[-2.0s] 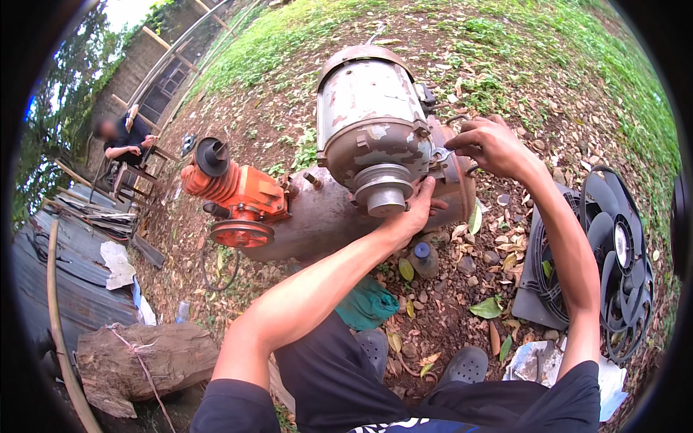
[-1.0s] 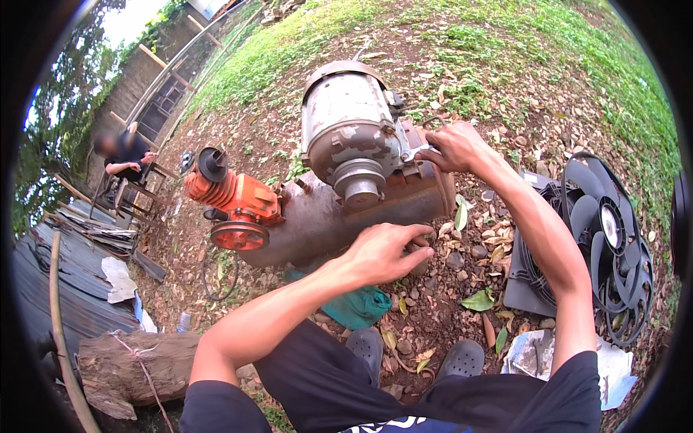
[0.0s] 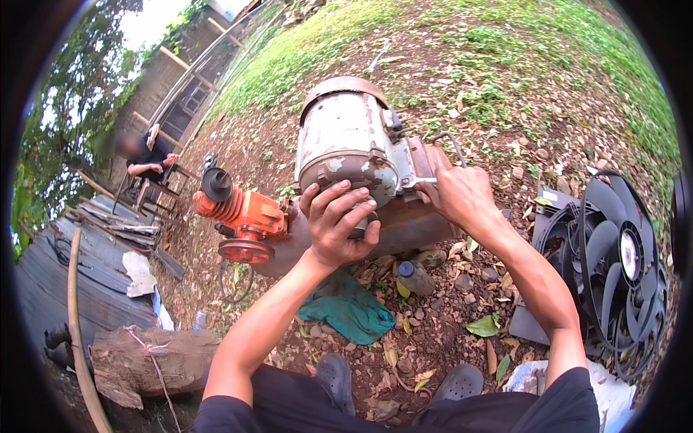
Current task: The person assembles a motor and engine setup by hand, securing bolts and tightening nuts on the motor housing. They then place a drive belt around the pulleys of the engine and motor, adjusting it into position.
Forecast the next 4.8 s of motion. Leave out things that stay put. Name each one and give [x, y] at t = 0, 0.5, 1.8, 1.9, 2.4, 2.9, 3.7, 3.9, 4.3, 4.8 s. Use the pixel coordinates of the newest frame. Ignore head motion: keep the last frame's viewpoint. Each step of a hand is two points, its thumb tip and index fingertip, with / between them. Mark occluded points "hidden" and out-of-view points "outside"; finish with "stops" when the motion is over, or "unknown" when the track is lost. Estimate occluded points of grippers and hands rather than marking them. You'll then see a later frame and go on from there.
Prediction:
silver wrench: [429, 181] [430, 177] hidden hidden [476, 169] [456, 182] [452, 184] [449, 182] [453, 177] [450, 157]
left hand: [375, 220]/[370, 205] [377, 214]/[376, 202] [408, 225]/[409, 191] [406, 224]/[405, 188] [408, 225]/[407, 190] [401, 222]/[399, 196] [396, 215]/[386, 217] [392, 212]/[381, 219] [385, 228]/[378, 207] [319, 229]/[333, 182]
right hand: [419, 185]/[449, 188] [422, 184]/[453, 185] [451, 175]/[469, 167] [446, 175]/[466, 166] [462, 171]/[476, 162] [442, 177]/[474, 178] [447, 192]/[467, 192] [440, 187]/[461, 187] [440, 184]/[458, 174] [447, 148]/[461, 155]

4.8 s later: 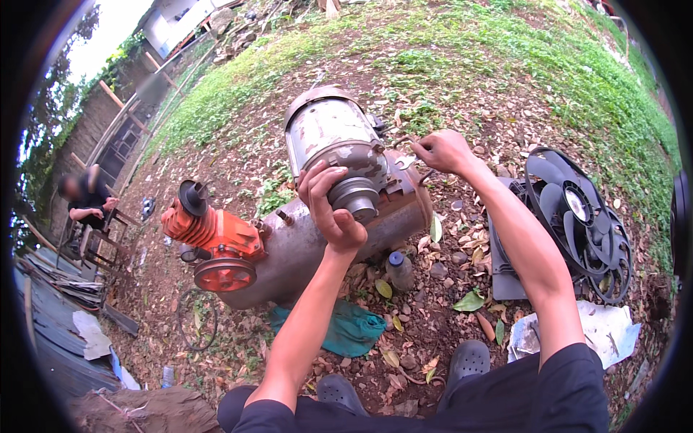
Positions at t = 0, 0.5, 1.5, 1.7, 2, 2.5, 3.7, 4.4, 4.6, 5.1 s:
silver wrench: [416, 156] [390, 162] [392, 162] [393, 163] [392, 165] [401, 165] hidden [407, 165] stops
left hand: [341, 211]/[340, 173] [366, 209]/[358, 177] [371, 186]/[369, 191] [373, 183]/[369, 191] [367, 178]/[366, 185] [363, 176]/[363, 185] [294, 130]/[325, 120] [297, 132]/[332, 130] [300, 130]/[335, 131] [295, 149]/[322, 153]
right hand: [414, 148]/[423, 154] [389, 152]/[401, 155] [390, 154]/[412, 157] [390, 157]/[415, 158] [388, 157]/[412, 160] [391, 178]/[413, 163] [401, 183]/[401, 157] [400, 184]/[406, 163] [404, 182]/[407, 160] [406, 182]/[412, 167]

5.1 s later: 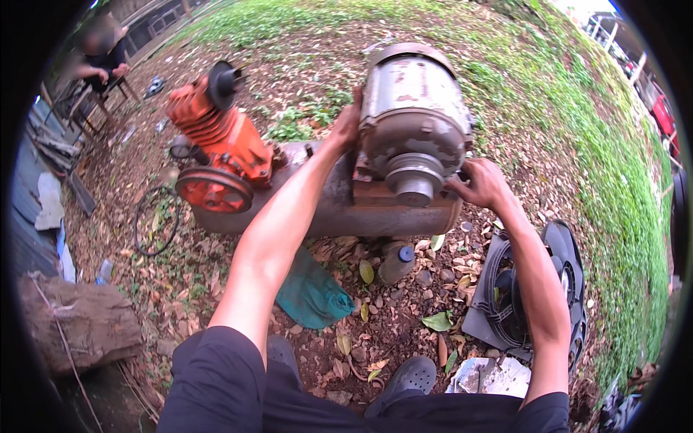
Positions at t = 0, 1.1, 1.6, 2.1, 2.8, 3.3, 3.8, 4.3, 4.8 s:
silver wrench: [456, 172] [458, 173] [495, 218] [520, 257] [486, 373] hidden hidden hidden hidden
black toothed drive belt: [157, 221] [157, 221] [157, 221] [157, 221] [157, 221] [157, 221] [157, 221] [157, 221] [180, 182]
left hand: [358, 90]/[376, 109] [448, 199]/[436, 175] [471, 196]/[466, 193] [485, 288]/[482, 283] [460, 319]/[463, 312] [368, 320]/[358, 315] [227, 246]/[221, 247] [187, 241]/[173, 235] [160, 217]/[153, 217]
right hand: [449, 183]/[459, 172] [444, 172]/[464, 179] [491, 144]/[503, 157] [520, 269]/[528, 268] [494, 384]/[495, 378] [407, 328]/[417, 328] [335, 311]/[329, 299] [324, 309]/[312, 291] [305, 303]/[300, 284]

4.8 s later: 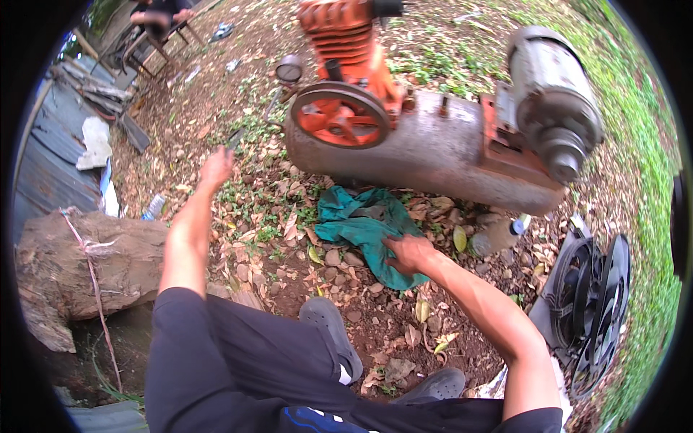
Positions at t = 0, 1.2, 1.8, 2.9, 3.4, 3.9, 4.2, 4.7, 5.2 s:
black toothed drive belt: [254, 119] [490, 131] [456, 137] [421, 122] [419, 121] [425, 121] stops
left hand: [228, 154]/[218, 153] [434, 47]/[415, 44] [372, 82]/[364, 60] [279, 103]/[281, 78] [278, 123]/[278, 113] [302, 136]/[306, 137] [287, 115]/[287, 102] [301, 96]/[302, 93] [293, 92]/[295, 92]
right hand: [387, 262]/[383, 241] [578, 163]/[576, 151] [568, 147]/[569, 130] [429, 99]/[427, 91] [388, 102]/[387, 93] [349, 90]/[349, 85] [419, 97]/[427, 88] [429, 90]/[436, 88] [423, 99]/[429, 92]

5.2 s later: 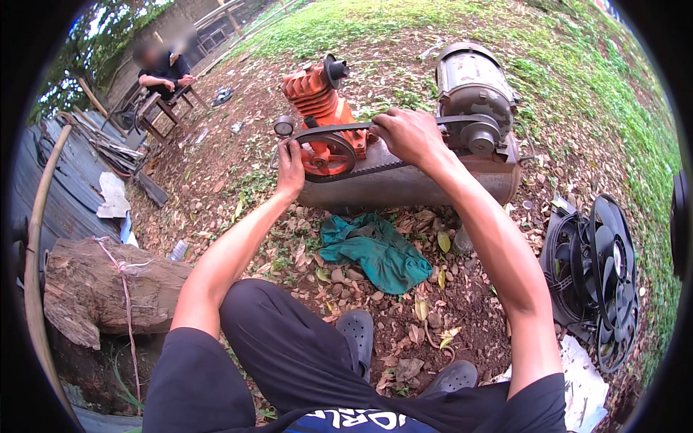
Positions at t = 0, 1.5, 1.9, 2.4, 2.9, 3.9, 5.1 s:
black toothed drive belt: [395, 146] [394, 149] [398, 151] [399, 149] [399, 143] [399, 124] [433, 207]
left hand: [295, 141]/[296, 141] [333, 179]/[320, 169] [334, 181]/[327, 172] [331, 180]/[325, 167] [328, 179]/[320, 164] [303, 156]/[302, 132] [300, 143]/[297, 134]
right hand: [377, 129]/[383, 125] [383, 185]/[374, 176] [381, 186]/[376, 183] [375, 184]/[374, 181] [372, 179]/[374, 168] [377, 174]/[390, 170] [384, 199]/[378, 184]

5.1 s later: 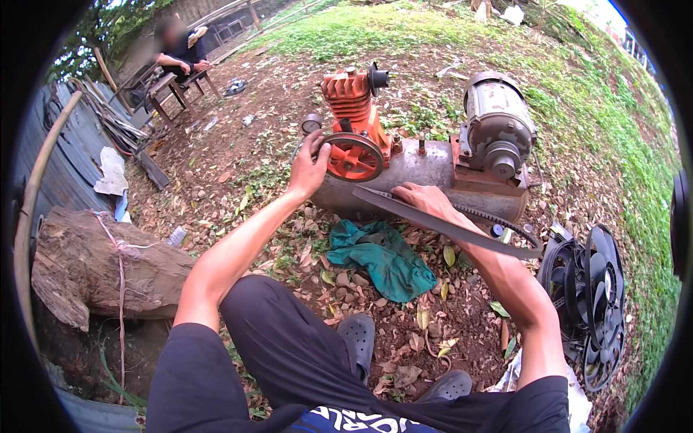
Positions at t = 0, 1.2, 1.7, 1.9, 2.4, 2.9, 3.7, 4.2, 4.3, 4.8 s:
black toothed drive belt: [449, 220] [425, 146] [434, 152] [430, 151] [408, 156] [414, 163] [414, 160] [417, 158] stops
left hand: [329, 143]/[324, 133] [332, 155]/[330, 148] [339, 155]/[327, 138] [337, 156]/[325, 137] [326, 156]/[320, 137] [323, 161]/[319, 140] [323, 165]/[319, 154] [331, 175]/[326, 169] [333, 174]/[327, 172] [328, 146]/[323, 139]
right hand: [404, 208]/[399, 193] [480, 208]/[488, 166] [521, 179]/[537, 153] [520, 181]/[532, 156] [476, 145]/[475, 117] [377, 138]/[369, 126] [364, 157]/[358, 130] [344, 144]/[334, 129] [345, 143]/[337, 127] [389, 168]/[398, 159]

